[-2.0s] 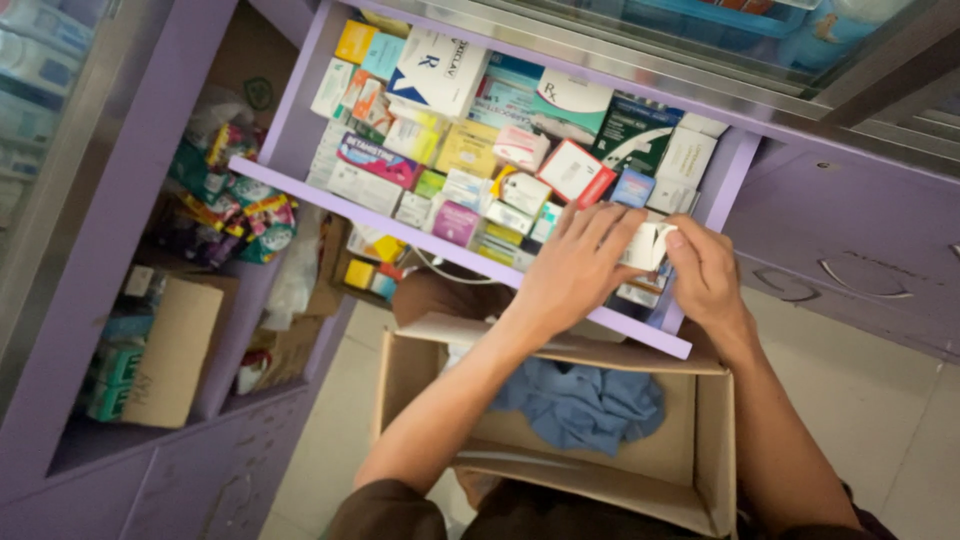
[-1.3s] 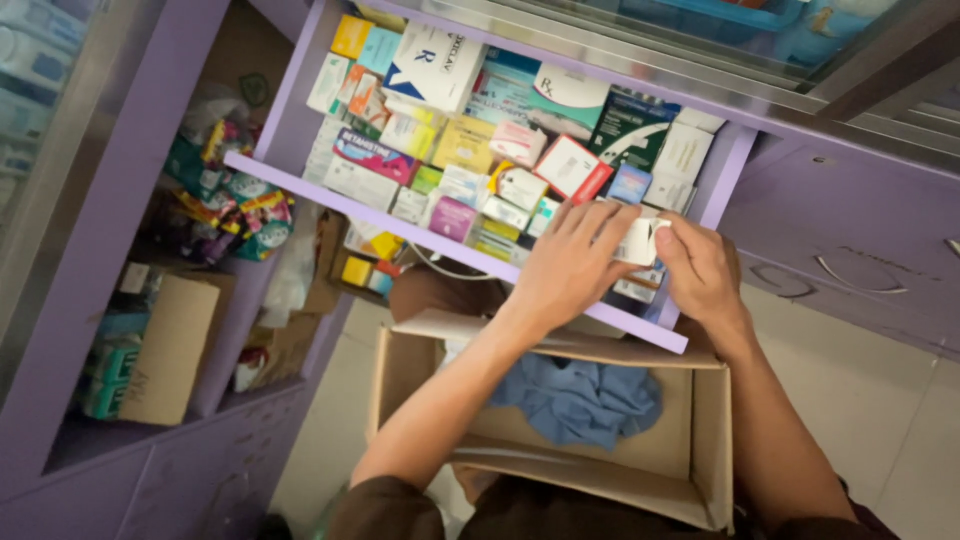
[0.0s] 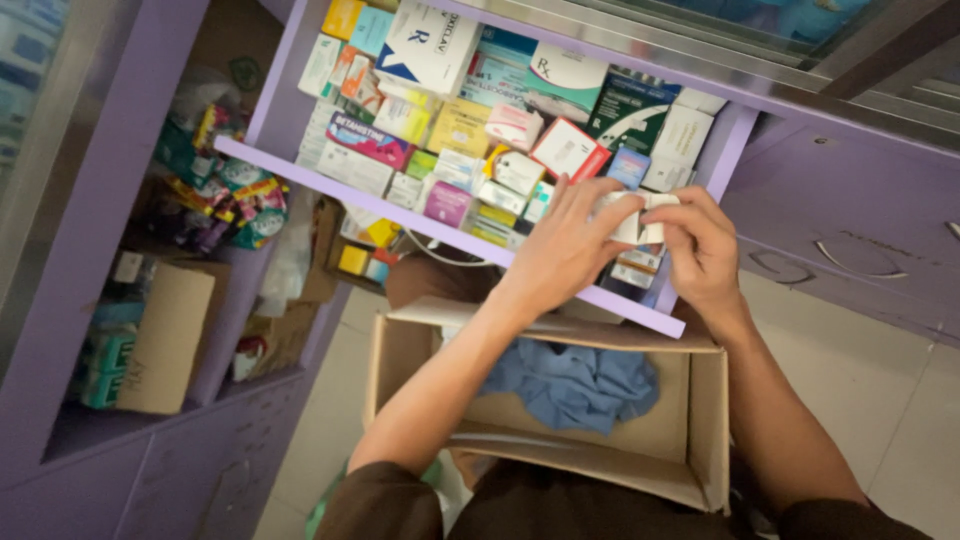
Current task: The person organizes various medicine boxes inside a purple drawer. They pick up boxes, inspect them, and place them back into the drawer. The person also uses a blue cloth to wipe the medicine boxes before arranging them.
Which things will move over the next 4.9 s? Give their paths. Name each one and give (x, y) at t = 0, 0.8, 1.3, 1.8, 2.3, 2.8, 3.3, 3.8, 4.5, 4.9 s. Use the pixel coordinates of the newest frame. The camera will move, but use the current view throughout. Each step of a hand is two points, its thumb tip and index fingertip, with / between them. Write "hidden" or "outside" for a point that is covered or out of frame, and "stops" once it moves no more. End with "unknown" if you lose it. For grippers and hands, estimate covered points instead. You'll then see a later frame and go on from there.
small white medicine box: (639, 218) (636, 213) (637, 209) (635, 207) (632, 206) (620, 204) (616, 212) (611, 211) (601, 227) (603, 222)
silver blister pack of pills: hidden hidden hidden hidden hidden hidden hidden (641, 208) (632, 244) (627, 222)
left hand: (628, 250)/(639, 200) (621, 247)/(639, 206) (626, 243)/(640, 192) (624, 242)/(639, 178) (612, 235)/(636, 171) (601, 229)/(612, 181) (599, 222)/(616, 184) (610, 234)/(612, 175) (603, 241)/(595, 196) (612, 240)/(612, 187)
right hand: (665, 220)/(650, 219) (653, 247)/(648, 241) (655, 245)/(650, 238) (660, 230)/(652, 230) (658, 220)/(646, 204) (625, 221)/(626, 210) (620, 223)/(624, 203) (668, 207)/(680, 204) (606, 265)/(608, 261) (654, 235)/(672, 230)

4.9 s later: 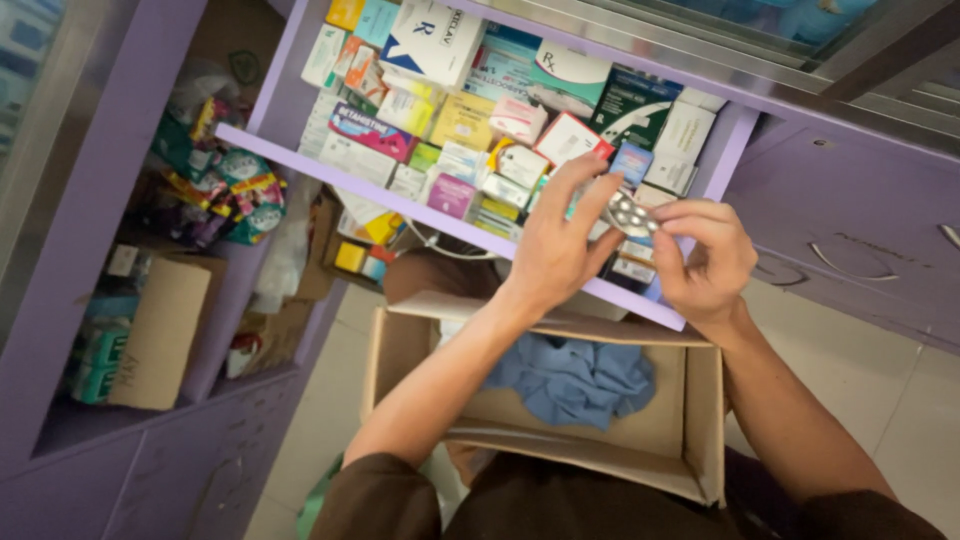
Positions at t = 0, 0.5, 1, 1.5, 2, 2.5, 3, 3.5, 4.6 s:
silver blister pack of pills: (630, 214) (621, 217) (619, 217) (620, 224) (629, 228) (619, 235) (621, 235) hidden hidden
left hand: (614, 233)/(616, 179) (603, 229)/(620, 180) (603, 220)/(609, 192) (600, 215)/(614, 193) (602, 219)/(614, 197) (604, 228)/(607, 201) (605, 226)/(597, 223) (599, 223)/(603, 209) (600, 230)/(613, 195)
right hand: (656, 228)/(674, 223) (649, 223)/(672, 207) (645, 223)/(625, 205) (630, 226)/(628, 199) (642, 218)/(631, 201) (621, 226)/(644, 227) (635, 233)/(651, 232) (623, 212)/(623, 201) (628, 216)/(631, 194)

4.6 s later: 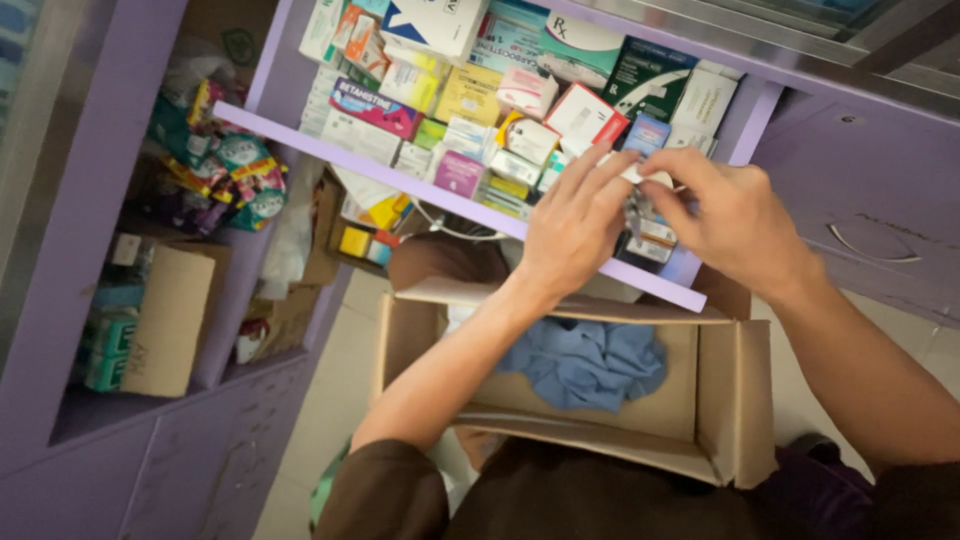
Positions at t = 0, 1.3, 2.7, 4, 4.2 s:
small white medicine box: (631, 177) (636, 180) (638, 184) (641, 194) (639, 199)
left hand: (615, 208)/(630, 170) (623, 212)/(638, 189) (632, 213)/(625, 160) (641, 229)/(643, 167) (644, 227)/(638, 166)
right hand: (646, 192)/(649, 169) (656, 207)/(670, 178) (651, 216)/(654, 167) (654, 201)/(667, 183) (652, 201)/(661, 191)

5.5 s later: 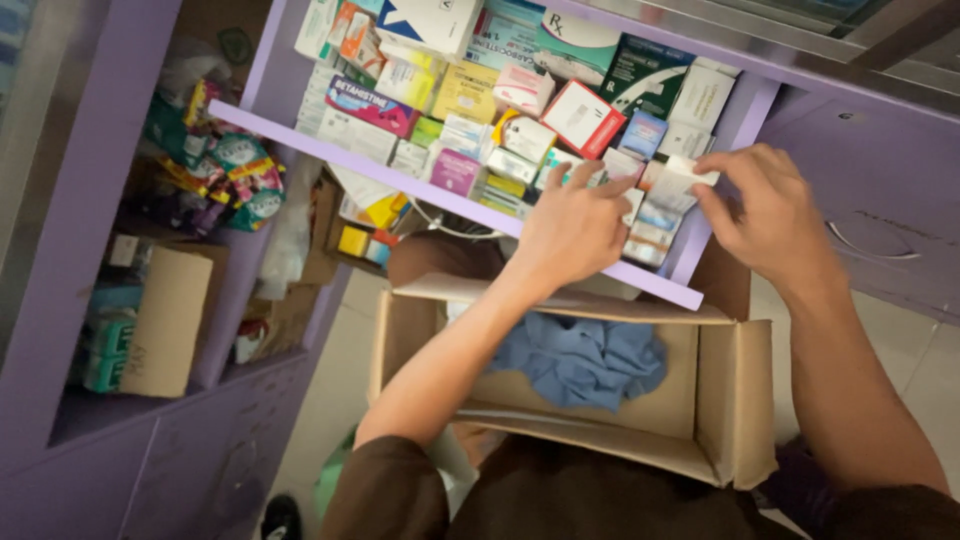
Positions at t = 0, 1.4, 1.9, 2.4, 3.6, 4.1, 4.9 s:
white and orange Rx medicine box: hidden hidden hidden hidden hidden (670, 178) (584, 173)
blue cloth: (582, 359) (582, 359) (582, 359) (582, 359) (582, 359) (582, 359) (541, 347)
left hand: (619, 226)/(613, 219) (625, 244)/(628, 233) (633, 251)/(616, 235) (632, 250)/(626, 238) (622, 214)/(629, 196) (657, 233)/(648, 153) (561, 109)/(619, 129)
right hand: (700, 188)/(705, 167) (665, 219)/(670, 174) (663, 239)/(656, 154) (666, 220)/(665, 169) (655, 244)/(671, 245) (729, 160)/(730, 159) (608, 359)/(555, 323)

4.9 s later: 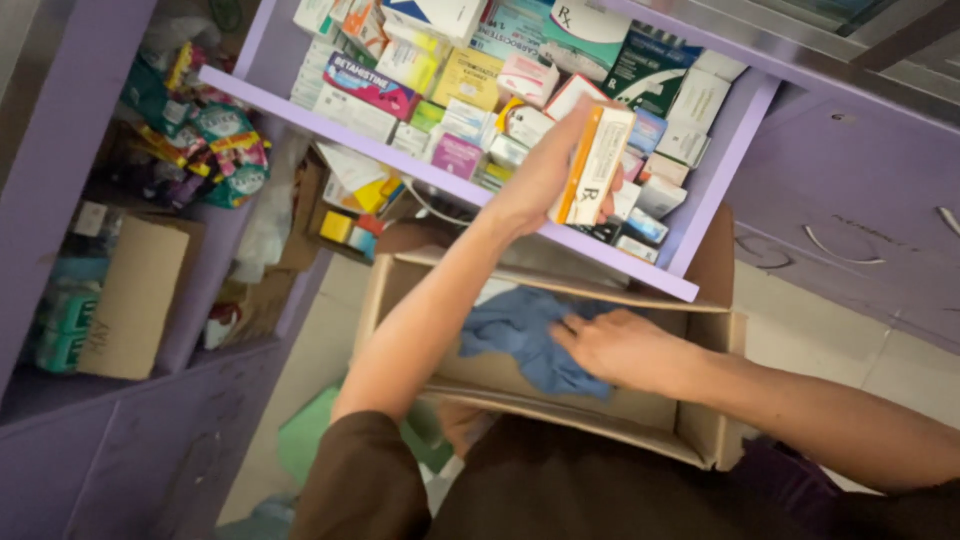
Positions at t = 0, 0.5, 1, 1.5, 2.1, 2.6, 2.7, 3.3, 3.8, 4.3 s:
white and orange Rx medicine box: (594, 165) (604, 169) (613, 153) (596, 171) (606, 166) (627, 168) (627, 174) (593, 179) (597, 165) (746, 188)
blue cloth: (537, 339) (634, 301) (603, 317) (621, 281) (629, 270) (600, 319) (609, 308) (601, 320) (605, 335) (656, 324)
left hand: (577, 99)/(630, 123) (578, 94)/(650, 124) (582, 108)/(629, 128) (587, 117)/(627, 127) (625, 130)/(651, 139) (613, 133)/(639, 147) (617, 132)/(636, 132) (597, 129)/(634, 131) (578, 129)/(590, 121) (706, 157)/(724, 110)
right hand: (604, 352)/(553, 315) (748, 187)/(732, 187) (609, 200)/(600, 183) (630, 172)/(622, 164) (683, 145)/(694, 134) (623, 224)/(630, 214) (642, 203)/(649, 195) (626, 214)/(623, 190) (705, 277)/(679, 266) (766, 207)/(774, 171)

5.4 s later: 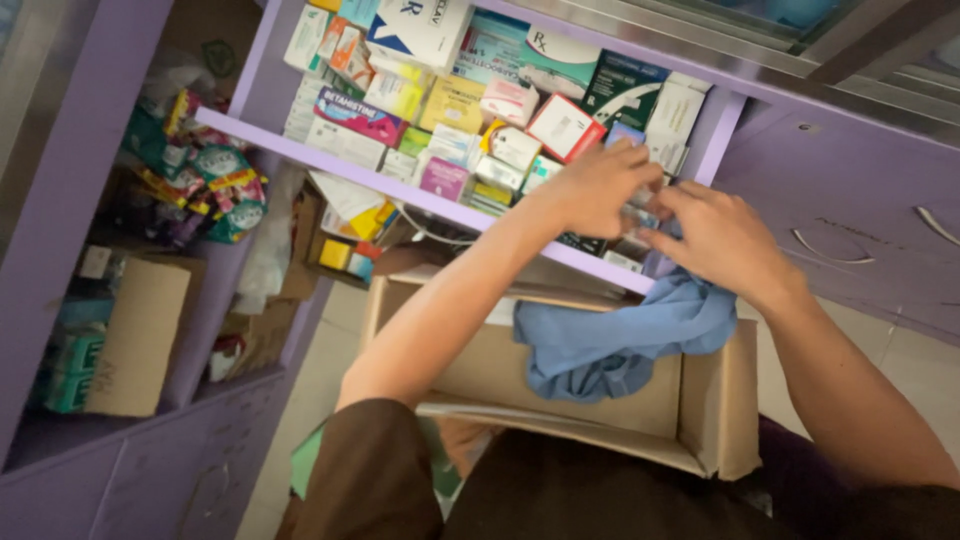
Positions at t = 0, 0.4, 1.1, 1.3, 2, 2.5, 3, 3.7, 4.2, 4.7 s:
blue cloth: (622, 336) (620, 335) (613, 337) (614, 336) (610, 339) (612, 336) (620, 330) (623, 322) (613, 320) (602, 313)
white medicine box with yellow end: hidden hidden hidden hidden hidden hidden (629, 210) (621, 203) (618, 189) (607, 140)
left hand: (629, 227)/(651, 189) (618, 252)/(639, 194) (625, 238)/(636, 177) (624, 239)/(635, 178) (608, 234)/(644, 175) (602, 224)/(643, 177) (631, 241)/(661, 163) (601, 136)/(659, 142) (595, 137)/(632, 126) (597, 143)/(603, 104)
right hand: (639, 243)/(660, 218) (650, 238)/(655, 225) (646, 249)/(662, 238) (632, 249)/(655, 239) (653, 241)/(661, 235) (637, 241)/(645, 243) (657, 250)/(649, 229) (659, 176)/(654, 153) (610, 250)/(632, 156) (586, 279)/(620, 176)

